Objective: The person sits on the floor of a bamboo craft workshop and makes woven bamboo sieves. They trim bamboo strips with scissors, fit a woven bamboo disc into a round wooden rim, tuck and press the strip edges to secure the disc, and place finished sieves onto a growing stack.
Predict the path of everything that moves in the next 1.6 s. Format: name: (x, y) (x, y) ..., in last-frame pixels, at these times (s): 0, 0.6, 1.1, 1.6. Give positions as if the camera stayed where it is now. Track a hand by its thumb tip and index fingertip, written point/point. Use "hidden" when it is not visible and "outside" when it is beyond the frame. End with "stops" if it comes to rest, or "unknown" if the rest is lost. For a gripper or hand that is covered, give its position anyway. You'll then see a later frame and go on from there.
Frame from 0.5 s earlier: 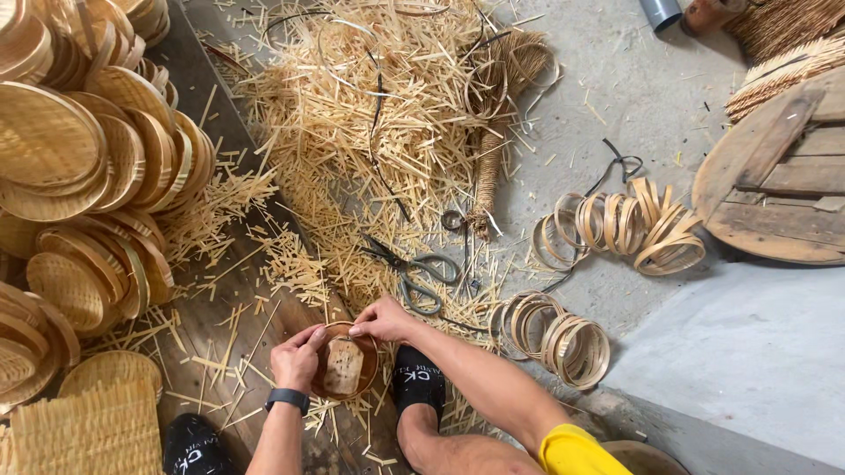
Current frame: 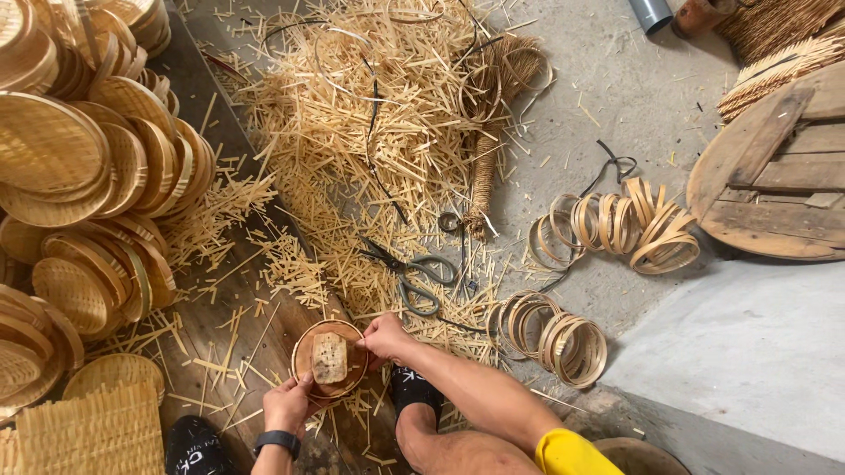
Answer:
round wooden mold with block handle: (330, 358) (330, 356) (347, 344) (349, 321)
small woven bamboo sieve with rim: (330, 360) (331, 358) (331, 333) (258, 327)
left hand: (309, 369)/(318, 372) (311, 378)/(322, 372) (320, 329)/(320, 324) (213, 280)/(235, 296)
right hand: (354, 342)/(362, 343) (355, 354)/(365, 352) (337, 357)/(351, 333) (358, 314)/(354, 311)

